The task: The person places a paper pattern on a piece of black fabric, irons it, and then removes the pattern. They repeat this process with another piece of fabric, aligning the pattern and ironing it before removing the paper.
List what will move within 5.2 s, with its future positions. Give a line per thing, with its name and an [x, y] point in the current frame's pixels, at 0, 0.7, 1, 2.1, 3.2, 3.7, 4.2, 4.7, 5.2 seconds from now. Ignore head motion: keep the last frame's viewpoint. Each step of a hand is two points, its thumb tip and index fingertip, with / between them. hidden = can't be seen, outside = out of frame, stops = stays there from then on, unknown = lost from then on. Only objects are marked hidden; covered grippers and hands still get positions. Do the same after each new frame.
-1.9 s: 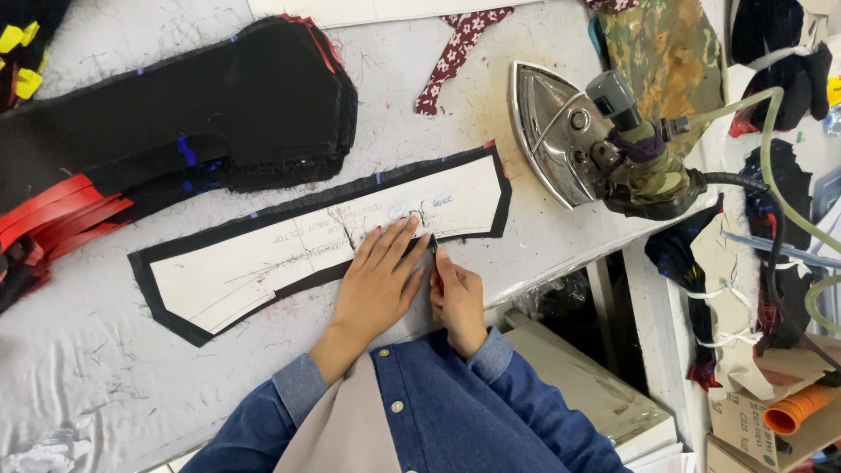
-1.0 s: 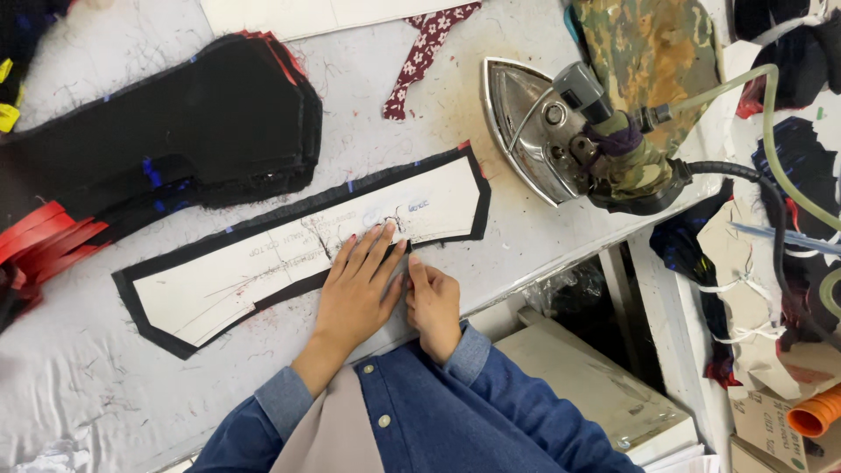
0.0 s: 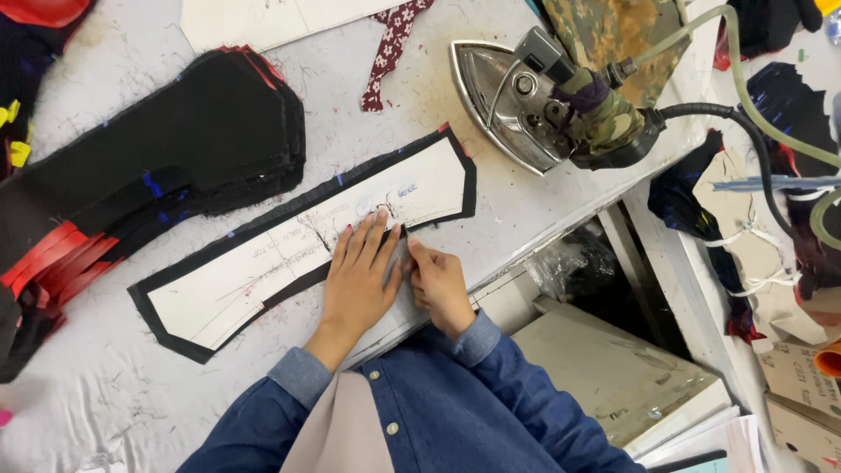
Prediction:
red thread snips: [409, 259] [404, 260] [404, 264] [312, 341] [278, 338] [276, 341] [275, 336] [278, 337] [244, 385]
left hand: [401, 260]/[399, 225] [396, 264]/[395, 230] [395, 264]/[394, 231] [245, 344]/[238, 327] [242, 334]/[236, 308] [243, 334]/[237, 309] [243, 333]/[238, 307] [242, 333]/[237, 308] [165, 344]/[180, 324]
right hand: [413, 240]/[407, 268] [405, 243]/[403, 274] [407, 245]/[404, 277] [308, 317]/[297, 348] [275, 317]/[275, 350] [275, 316]/[276, 348] [274, 312]/[275, 344] [274, 316]/[276, 347] [257, 359]/[242, 333]

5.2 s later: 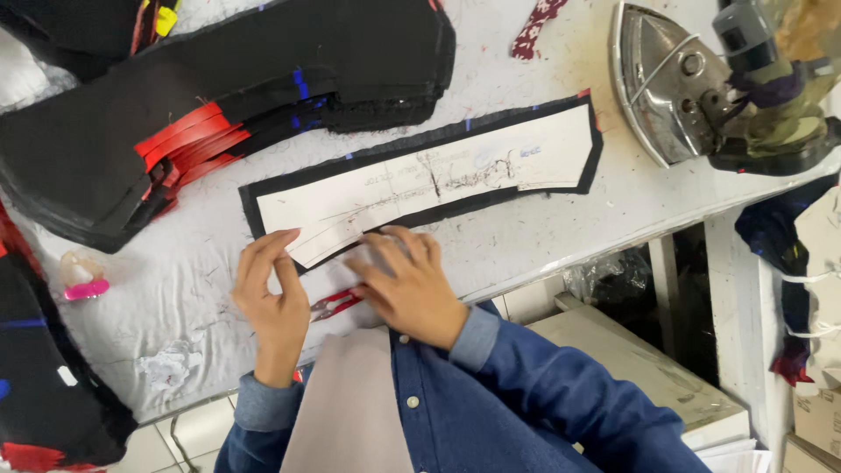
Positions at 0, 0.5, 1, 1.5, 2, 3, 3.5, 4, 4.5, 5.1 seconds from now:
white paper collar pattern: [426, 177] [411, 183] [405, 188] [399, 184] stops
black cherry-print fabric piece: [419, 142] [406, 152] [397, 157] [390, 158] stops
steel steam iron: [716, 99] [716, 99] [716, 99] [652, 147] [558, 202] [568, 210] [490, 206] [538, 175] [532, 197] [421, 213]
left hand: [277, 250]/[297, 234] [468, 229]/[453, 199] [455, 202]/[450, 202] [459, 195]/[450, 204] [443, 198]/[431, 201] [411, 215]/[393, 226] [358, 248]/[348, 223] [363, 238]/[348, 232] [361, 231]/[342, 231] [272, 234]/[282, 212]
right hand: [355, 286]/[348, 257] [502, 191]/[503, 191] [603, 95]/[630, 51] [675, 175]/[653, 143] [524, 247]/[520, 199] [527, 261]/[525, 219] [451, 258]/[446, 218] [516, 214]/[509, 183] [502, 230]/[501, 193] [374, 278]/[375, 237]

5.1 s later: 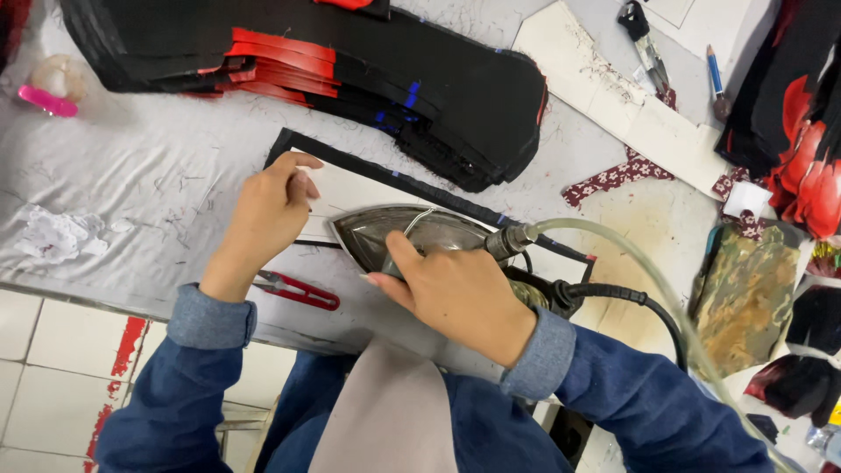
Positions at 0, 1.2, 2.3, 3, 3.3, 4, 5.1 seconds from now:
white paper collar pattern: [414, 202] [414, 202] [431, 304] [443, 301] stops
black cherry-print fabric piece: [428, 191] [428, 191] [435, 212] [427, 234] [422, 261] [344, 220] [314, 11]
steel steam iron: [440, 256] [670, 291] stops
left hand: [298, 180]/[321, 170] [301, 204]/[314, 170] [325, 196]/[291, 191] [311, 257]/[314, 244] [227, 251]/[261, 241] [123, 176]/[141, 171] [40, 215]/[49, 197]
right hand: [378, 283]/[403, 250] [717, 258]/[736, 249] [502, 327]/[493, 296] [521, 250]/[515, 234] [587, 289]/[586, 273] [507, 258]/[497, 252] [167, 109]/[140, 85]

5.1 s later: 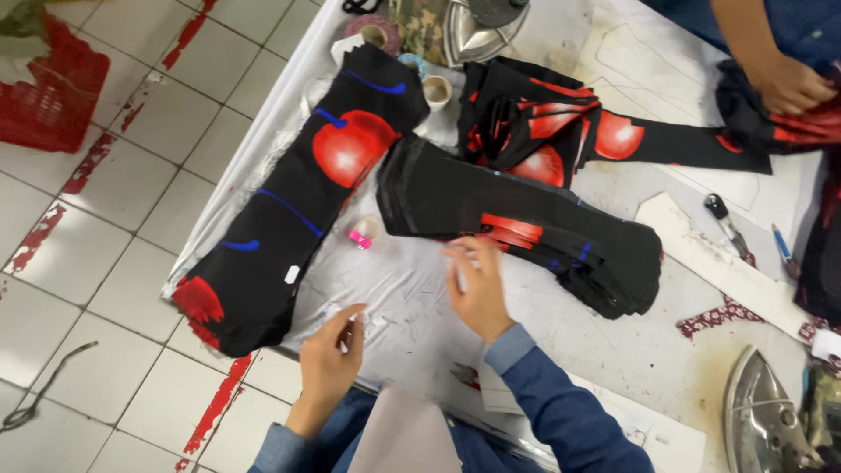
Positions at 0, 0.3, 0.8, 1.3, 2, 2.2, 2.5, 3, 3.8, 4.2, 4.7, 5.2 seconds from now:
black cherry-print fabric piece: [300, 200] [300, 200] [300, 200] [300, 206] [301, 213] [297, 246] [378, 392] [433, 403] [413, 405] stops
small white sticker: [292, 275] [292, 275] hidden hidden hidden hidden hidden [415, 393] [435, 367] [434, 374] [434, 384] [433, 393]
left hand: [359, 320]/[364, 309] [274, 313]/[258, 301] [211, 319]/[197, 298] [236, 332]/[197, 319] [330, 268]/[310, 248] [225, 288]/[234, 263] [285, 415]/[304, 416] [405, 394]/[408, 392] [421, 381]/[429, 373] [419, 394]/[433, 389] [433, 402]/[435, 384] [436, 404]/[443, 400]
right hand: [450, 264]/[443, 251] [355, 248]/[347, 235] [279, 303]/[276, 288] [272, 279]/[272, 275] [210, 310]/[213, 301] [299, 309]/[305, 302] [436, 372]/[446, 401] [438, 381]/[455, 398] [446, 384]/[442, 369] [439, 381]/[433, 378] [439, 380]/[432, 379] [443, 395]/[436, 393]

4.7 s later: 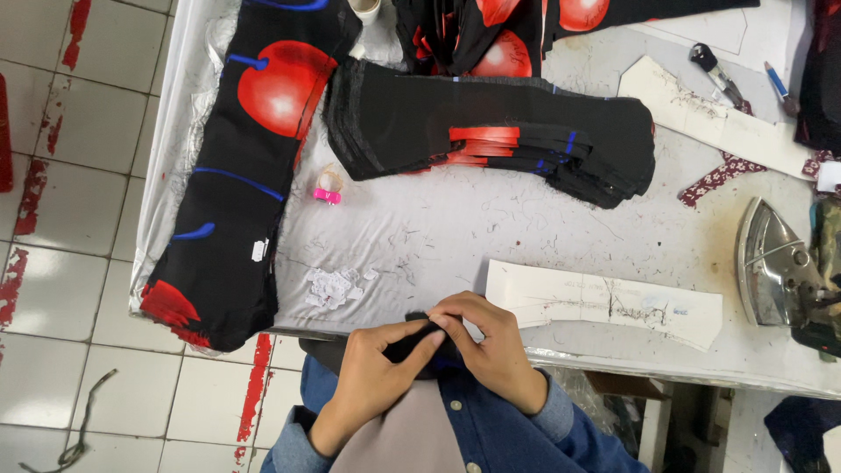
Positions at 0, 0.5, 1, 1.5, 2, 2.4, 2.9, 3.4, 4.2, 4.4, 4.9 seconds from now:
white paper collar pattern: [605, 300] [605, 300] [605, 300] [605, 300] [605, 300] [605, 300] [605, 300] [609, 304] [575, 329] stops
black cherry-print fabric piece: [420, 348] [422, 354] [424, 357] [413, 362] [403, 385] [276, 470] [241, 461] [358, 339] [723, 393] [676, 327] [609, 260]
small white sticker: [435, 321] [437, 331] [436, 326] [431, 338] [405, 361] [396, 303] hidden hidden hidden hidden hidden
left hand: [438, 340]/[438, 321] [441, 341]/[448, 334] [443, 337]/[419, 368] [431, 346]/[447, 342] [402, 384]/[357, 403] outside [253, 452]/[254, 467] [349, 337]/[337, 366] [660, 391]/[635, 380] [561, 322]/[545, 310] [480, 268]/[499, 272]
right hand: [438, 316]/[432, 317] [446, 330]/[438, 330] [439, 323]/[433, 324] [441, 353]/[429, 336] [411, 360]/[411, 366] [404, 303]/[407, 303] [332, 347]/[323, 321] [599, 286]/[614, 282] [759, 383]/[750, 371] [818, 299]/[812, 290] [718, 332]/[700, 309]

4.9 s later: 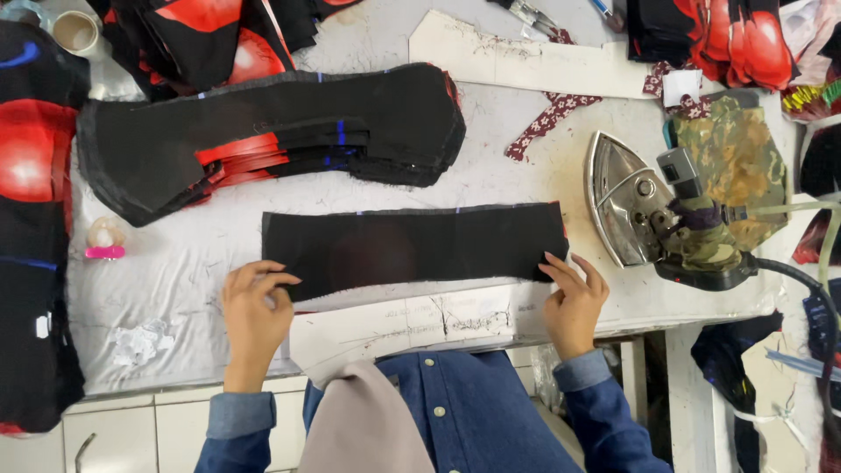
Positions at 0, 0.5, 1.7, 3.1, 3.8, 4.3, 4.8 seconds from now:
black cherry-print fabric piece: [414, 247] [411, 245] [401, 242] [406, 244] [394, 253] [412, 258] [412, 258]
left hand: [277, 289]/[294, 288] [287, 233]/[277, 246] [305, 256]/[251, 240] [274, 223]/[252, 225] [258, 238]/[246, 225] [282, 255]/[282, 225] [314, 319]/[295, 312]
right hand: [565, 291]/[541, 271] [559, 219]/[560, 235] [522, 243]/[546, 214] [509, 246]/[538, 215] [525, 252]/[554, 228] [541, 277]/[555, 251] [541, 316]/[578, 301]

